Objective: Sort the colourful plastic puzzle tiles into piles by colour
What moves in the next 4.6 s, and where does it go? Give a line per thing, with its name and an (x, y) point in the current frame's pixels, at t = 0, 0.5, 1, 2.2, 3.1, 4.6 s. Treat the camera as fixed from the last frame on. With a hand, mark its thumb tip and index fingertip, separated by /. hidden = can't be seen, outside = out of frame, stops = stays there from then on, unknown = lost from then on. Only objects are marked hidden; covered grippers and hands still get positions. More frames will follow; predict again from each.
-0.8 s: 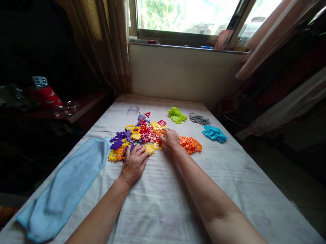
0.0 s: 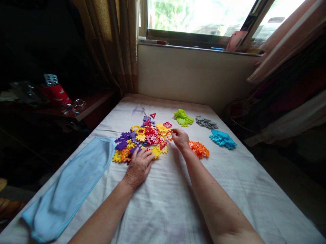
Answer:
orange puzzle tile: (171, 134) (201, 144) hidden hidden hidden hidden
orange puzzle tile: (125, 155) (129, 152) (128, 156) (132, 150) (191, 150) hidden
pile of orange tiles: (198, 149) (198, 149) (198, 149) (198, 149) (198, 149) (198, 131)
solid yellow square tile: (156, 151) (163, 150) stops
solid lavender square tile: hidden hidden hidden (149, 153) (157, 149) (157, 149)
solid dark purple square tile: hidden (137, 152) (137, 152) (147, 158) stops
left hand: (151, 161)/(156, 156) (133, 153)/(132, 146) (132, 158)/(130, 150) (132, 149)/(130, 144) (144, 156)/(146, 151) (140, 153)/(142, 148)
right hand: (172, 133)/(170, 131) (203, 141)/(202, 140) (200, 142)/(197, 139) (155, 159)/(153, 152) (190, 151)/(191, 146) (186, 131)/(189, 127)

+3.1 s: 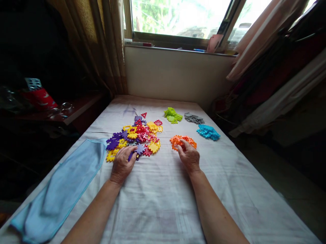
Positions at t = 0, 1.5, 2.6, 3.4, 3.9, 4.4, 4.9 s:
pile of orange tiles: (183, 143) (186, 126) stops
solid yellow square tile: (154, 146) (154, 146) (154, 146) (154, 146) (158, 147) (163, 141) (175, 140)
yellow square frame tile: hidden (112, 154) (123, 146) (134, 153) stops
left hand: (135, 153)/(137, 148) (131, 151)/(133, 147) (126, 148)/(121, 141) (123, 133)/(120, 130) (125, 134)/(126, 133) (122, 133)/(123, 135) (130, 155)/(132, 147)
right hand: (178, 145)/(179, 141) (175, 127)/(179, 124) (179, 127)/(183, 123) (173, 136)/(172, 132) (158, 152)/(158, 145) (169, 142)/(166, 144) (181, 138)/(180, 136)

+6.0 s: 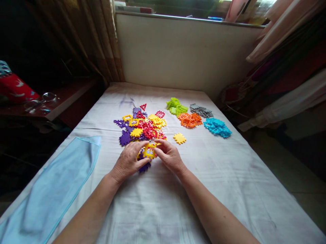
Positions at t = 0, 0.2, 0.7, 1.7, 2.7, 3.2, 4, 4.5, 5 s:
yellow square frame tile: (150, 150) (167, 139) (183, 138) (183, 138) hidden hidden hidden hidden hidden
yellow lattice tile: hidden hidden (143, 155) (141, 155) (179, 139) (182, 138) hidden hidden hidden
yellow tile with round hole: hidden hidden (134, 154) (132, 152) (136, 148) (152, 151) (189, 142) (192, 144) (192, 144)
yellow openwork tile: (162, 142) (162, 142) (162, 142) (162, 142) (162, 142) (162, 142) (162, 142) (160, 142) (156, 147)
solid lavender square tile: (146, 154) (147, 156) (133, 144) hidden hidden hidden hidden hidden hidden
left hand: (148, 158)/(148, 143) (151, 162)/(150, 143) (137, 149)/(136, 138) (133, 155)/(132, 155) (135, 156)/(133, 155) (149, 158)/(152, 152) (150, 160)/(154, 157) (150, 158)/(149, 159) (150, 159)/(154, 149)
right hand: (153, 150)/(151, 143) (171, 137)/(170, 134) (190, 135)/(190, 130) (147, 160)/(144, 160) (178, 139)/(176, 138) (157, 147)/(154, 144) (194, 136)/(191, 134) (161, 145)/(162, 138) (156, 153)/(153, 147)

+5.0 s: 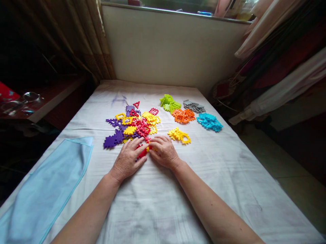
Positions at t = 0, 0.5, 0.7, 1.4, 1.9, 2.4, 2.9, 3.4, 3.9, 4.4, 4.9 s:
yellow openwork tile: (150, 144) (152, 146) (153, 146) (177, 131) (178, 133) hidden hidden hidden hidden hidden hidden
solid yellow square tile: (130, 130) (130, 130) (130, 130) (130, 130) (130, 130) (130, 130) (129, 131) (128, 131) (180, 130) (183, 133) (183, 133)
left hand: (145, 156)/(148, 146) (145, 157)/(148, 147) (145, 157)/(149, 143) (145, 156)/(148, 149) (145, 157)/(149, 149) (143, 158)/(144, 155) (125, 145)/(124, 143) (126, 145)/(127, 141) stops
right hand: (150, 150)/(148, 145) (153, 151)/(152, 139) (152, 150)/(152, 139) (177, 130)/(179, 126) (183, 131)/(186, 131) (185, 132)/(185, 129) (132, 134)/(135, 129) (128, 131)/(130, 131) (184, 126)/(183, 125) (189, 127)/(188, 127) (152, 135)/(149, 135)

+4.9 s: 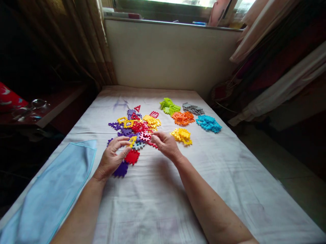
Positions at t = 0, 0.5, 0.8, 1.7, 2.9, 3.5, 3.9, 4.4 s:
yellow square frame tile: (132, 142) (168, 137) (180, 138) (182, 135) hidden hidden hidden hidden
yellow openwork tile: hidden (155, 131) (155, 131) (149, 131) (188, 135) hidden hidden hidden
yellow openwork tile: hidden hidden hidden (152, 121) (152, 121) (152, 121) (150, 120) (148, 132)
pale yellow cutout tile: hidden hidden hidden hidden (157, 123) (157, 123) (155, 127) (152, 134)
left hand: (130, 148)/(130, 146) (141, 156)/(142, 144) (142, 158)/(144, 147) (121, 146)/(125, 141) (117, 144)/(119, 140) stops
right hand: (153, 137)/(151, 137) (169, 136)/(167, 134) (184, 139)/(181, 136) (148, 138)/(145, 137) (190, 138)/(189, 133) (168, 129)/(167, 124) (148, 124)/(151, 119) (147, 137)/(147, 133)

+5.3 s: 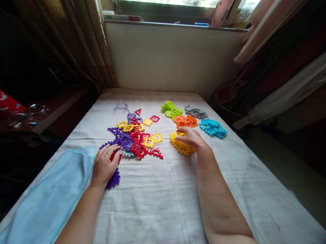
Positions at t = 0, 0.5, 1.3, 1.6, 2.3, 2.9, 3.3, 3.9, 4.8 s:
yellow four-hole tile: (149, 142) (149, 142) (182, 131) (182, 135) hidden hidden hidden hidden hidden
pale yellow cutout tile: (157, 138) (157, 138) (157, 138) (157, 138) (155, 139) (181, 134) (183, 134) hidden hidden
right hand: (176, 138)/(176, 132) (159, 139)/(157, 135) (181, 134)/(181, 129) (184, 137)/(185, 133) (154, 144)/(153, 137) (176, 137)/(178, 128) (180, 139)/(182, 130) (149, 125)/(147, 121) (150, 130)/(152, 127)

